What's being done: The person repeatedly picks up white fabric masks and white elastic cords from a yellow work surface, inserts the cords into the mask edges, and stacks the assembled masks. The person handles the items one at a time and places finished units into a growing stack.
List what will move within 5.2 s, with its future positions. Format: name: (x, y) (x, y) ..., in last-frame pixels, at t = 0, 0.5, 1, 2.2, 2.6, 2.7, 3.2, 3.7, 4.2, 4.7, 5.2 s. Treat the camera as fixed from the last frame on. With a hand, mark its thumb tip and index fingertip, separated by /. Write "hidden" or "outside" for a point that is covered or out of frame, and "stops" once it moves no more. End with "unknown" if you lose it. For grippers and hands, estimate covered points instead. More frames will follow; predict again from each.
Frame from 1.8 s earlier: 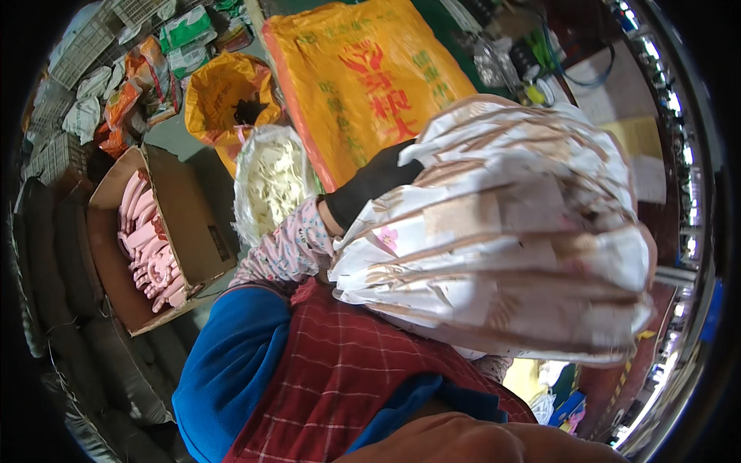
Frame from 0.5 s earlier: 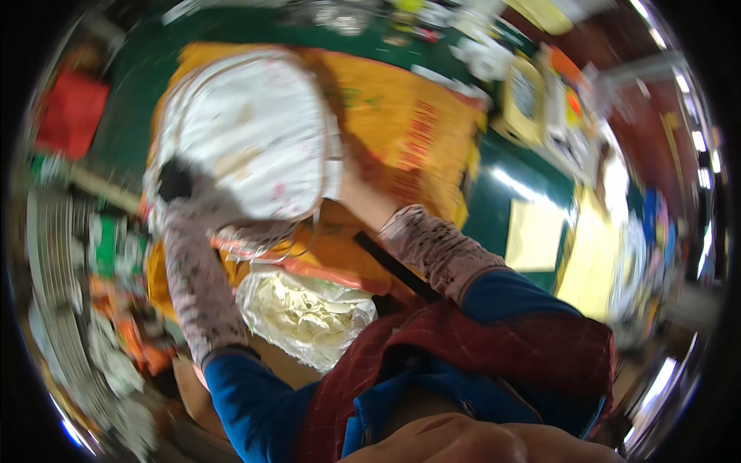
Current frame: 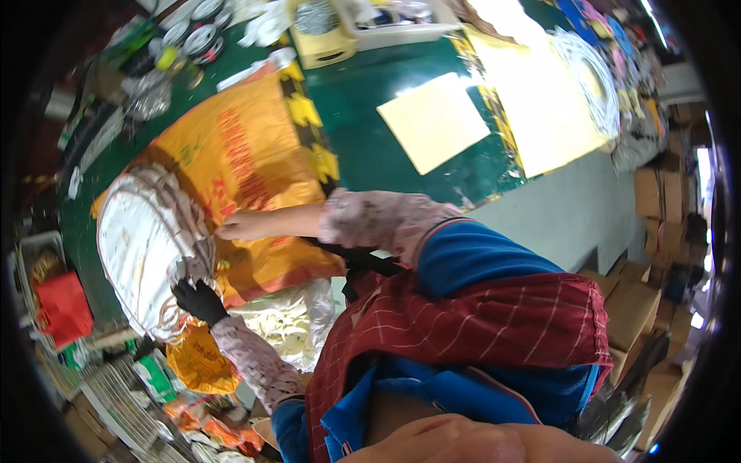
stack of brown-trimmed white fabric pieces: (498, 16) (498, 16) (498, 16) (489, 7) (531, 65) (548, 85) (551, 98) (555, 91) stops
left hand: (197, 280)/(184, 277) (514, 192)/(520, 178) (549, 149)/(549, 140) (483, 20)/(479, 11) (533, 84)/(527, 70) (555, 107)/(549, 92) (555, 112)/(552, 100) (595, 112)/(593, 102) (604, 97)/(590, 90) (603, 110)/(594, 96) (604, 118)/(598, 107)
right hand: (223, 234)/(232, 237) (544, 213)/(533, 211) (574, 180)/(566, 179) (509, 24)/(498, 27) (552, 91)/(541, 92) (565, 105)/(555, 105) (598, 88)/(594, 86) (608, 110)/(604, 112) (602, 126)/(599, 131) (615, 116)/(611, 117) (594, 125)/(597, 126)

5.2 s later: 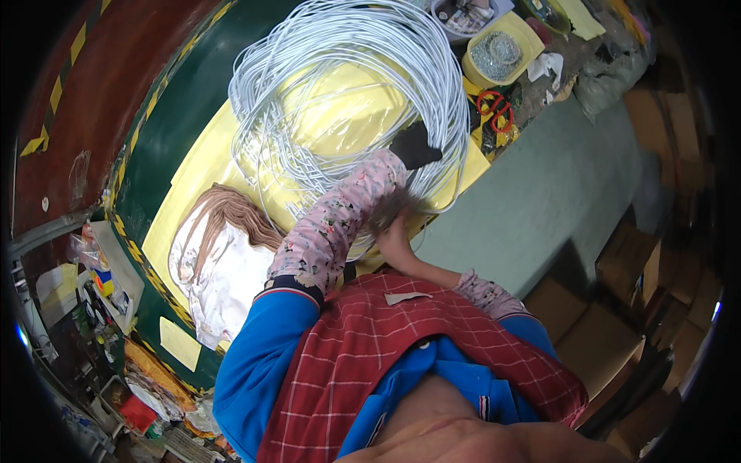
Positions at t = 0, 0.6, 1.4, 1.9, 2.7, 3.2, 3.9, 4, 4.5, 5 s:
coil of white cords: (350, 110) (345, 107) (337, 127) (321, 149) stops
white cord: hidden hidden hidden (426, 101) (329, 174) (591, 349) (334, 264) (320, 270) (275, 295) (187, 281)
brown-trimmed white fabric cover: hidden hidden hidden hidden hidden hidden (223, 315) (206, 347) (182, 417) outside
left hand: (439, 155)/(428, 124) (433, 153)/(417, 125) (421, 183)/(404, 160) (311, 308)/(311, 299) (364, 300)/(376, 295) (315, 305)/(311, 290) (212, 228)/(205, 219) (173, 247)/(169, 238) (127, 349)/(124, 347) (131, 386)/(122, 386)
right hand: (376, 222)/(406, 200) (446, 63)/(445, 59) (430, 118)/(436, 102) (413, 98)/(412, 98) (203, 318)/(186, 286) outside/(140, 417) (315, 267)/(303, 216) (325, 271)/(309, 217) (314, 281)/(274, 227) (197, 360)/(155, 336)

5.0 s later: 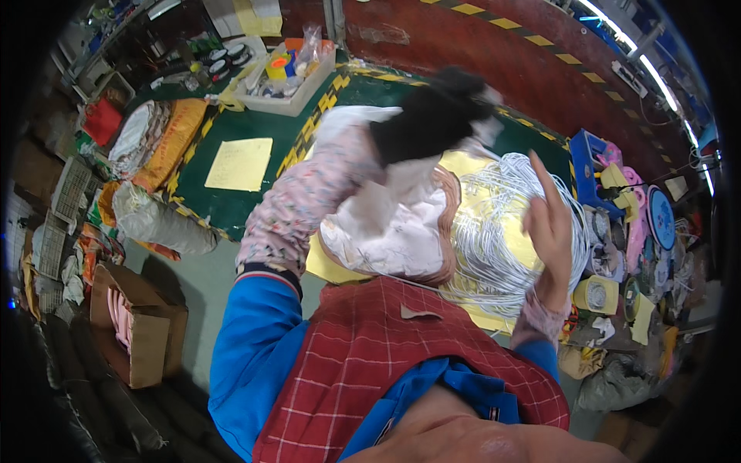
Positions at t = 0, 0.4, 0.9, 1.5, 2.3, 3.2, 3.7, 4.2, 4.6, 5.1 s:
white cord: (549, 191) (516, 185) (561, 235) hidden hidden (256, 212) stops
brown-trimmed white fabric cover: (388, 162) (387, 135) (462, 138) (390, 185) (229, 130) (234, 171) stops
white cord: hidden hidden hidden hidden (546, 291) (565, 253) (561, 208) (584, 185) (585, 201) (577, 218)
left hand: (470, 119)/(480, 111) (466, 128)/(463, 112) (439, 103)/(445, 78) (330, 175)/(353, 157) (228, 162)/(220, 149) (452, 287)/(467, 272) (485, 274)/(493, 277) (521, 275)/(523, 288) (471, 248)/(477, 252) (416, 243)/(423, 243)
right hand: (541, 202)/(537, 170) (512, 187)/(501, 157) (545, 198)/(538, 175) (477, 148)/(471, 168) (542, 289)/(545, 292) (574, 241)/(564, 238) (578, 175)/(564, 165) (585, 147)/(575, 144) (595, 175)/(585, 175) (588, 187)/(579, 178)

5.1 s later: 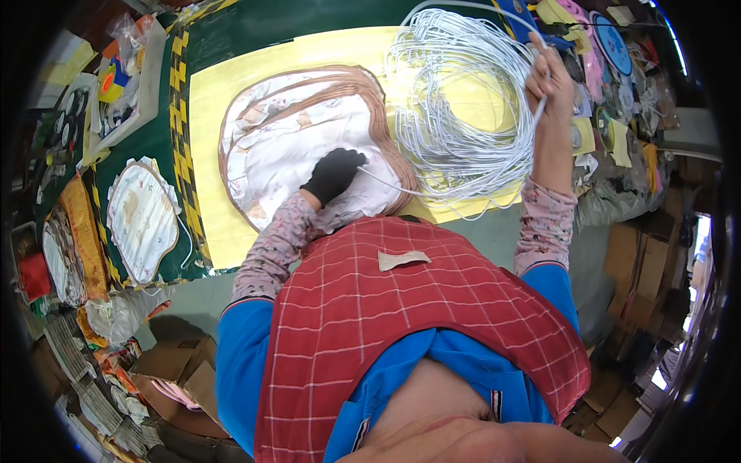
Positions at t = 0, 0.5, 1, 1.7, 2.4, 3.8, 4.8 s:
white cord: (544, 90) (540, 134) (567, 134) (553, 107) (470, 127) hidden (191, 239)
brown-trimmed white fabric cover: (318, 162) (326, 167) (319, 131) (261, 132) (240, 110) (177, 113) (142, 208)
left hand: (355, 171)/(362, 166) (335, 111)/(337, 106) (256, 60)/(261, 53) (166, 114)/(166, 97) (339, 67)/(345, 30) (119, 249)/(110, 238) (435, 222)/(442, 214)
right hand: (552, 53)/(534, 39) (532, 133)/(528, 103) (572, 148)/(558, 120) (560, 130)/(541, 99) (469, 116)/(448, 95) (446, 114)/(434, 108) (646, 171)/(617, 99)

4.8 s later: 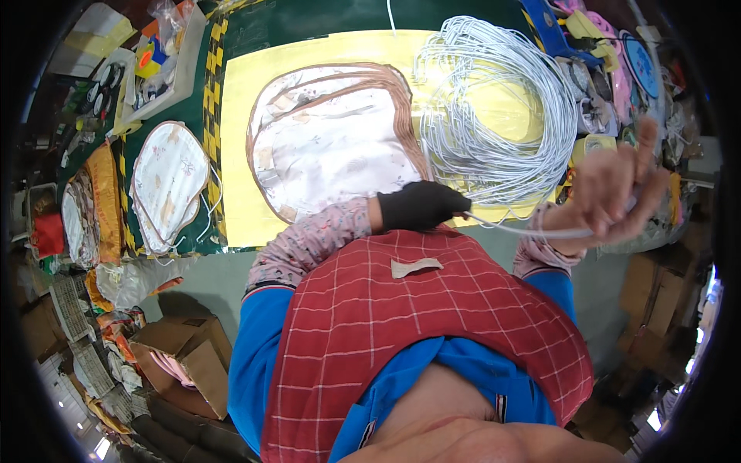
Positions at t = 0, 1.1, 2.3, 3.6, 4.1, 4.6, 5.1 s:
white cord: (631, 203) (564, 109) (596, 96) (567, 143) (499, 152) (236, 227) hidden
brown-trimmed white fabric cover: (336, 156) (322, 126) (300, 119) (362, 86) (386, 100) (281, 28) (121, 125)
left hand: (450, 220)/(458, 212) (257, 79)/(253, 60) (246, 63)/(248, 48) (336, 62)/(306, 23) (358, 91)/(329, 48) (147, 157)/(157, 146) (127, 196)/(119, 190)
right hand: (658, 163)/(625, 89) (580, 139)/(565, 110) (618, 142)/(604, 107) (541, 123)/(529, 110) (483, 104)/(470, 91) (474, 55)/(449, 76) (555, 150)/(558, 150)

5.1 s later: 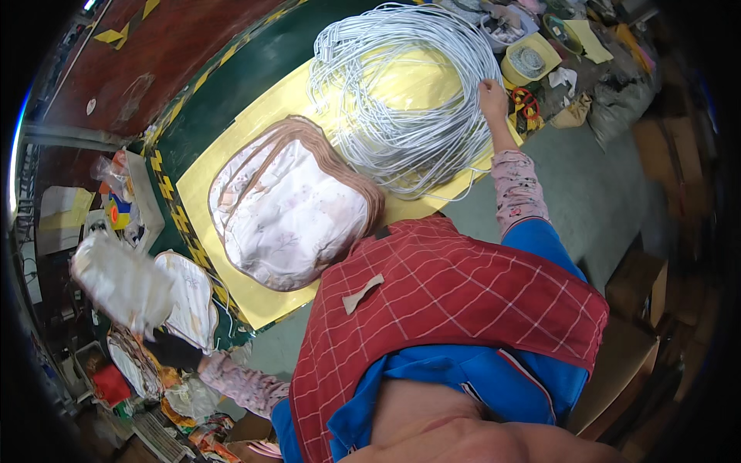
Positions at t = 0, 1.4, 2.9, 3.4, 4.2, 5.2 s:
brown-trimmed white fabric cover: (122, 281) (173, 291) stops
white cord: (486, 88) (453, 112) (338, 160) (371, 165) (246, 309) (211, 296)
brown-trimmed white fabric cover: (295, 218) (312, 206) (158, 298) (202, 259) (184, 196) (170, 301)
left hand: (151, 329)/(144, 328) (289, 154)/(289, 151) (223, 191)/(194, 173) (157, 219)/(160, 206) (186, 295)/(174, 289) (399, 204)/(394, 170)
right hand: (478, 83)/(483, 81) (417, 108)/(406, 81) (306, 171)/(245, 171) (331, 184)/(279, 180) (322, 136)/(317, 149) (393, 59)/(376, 50)

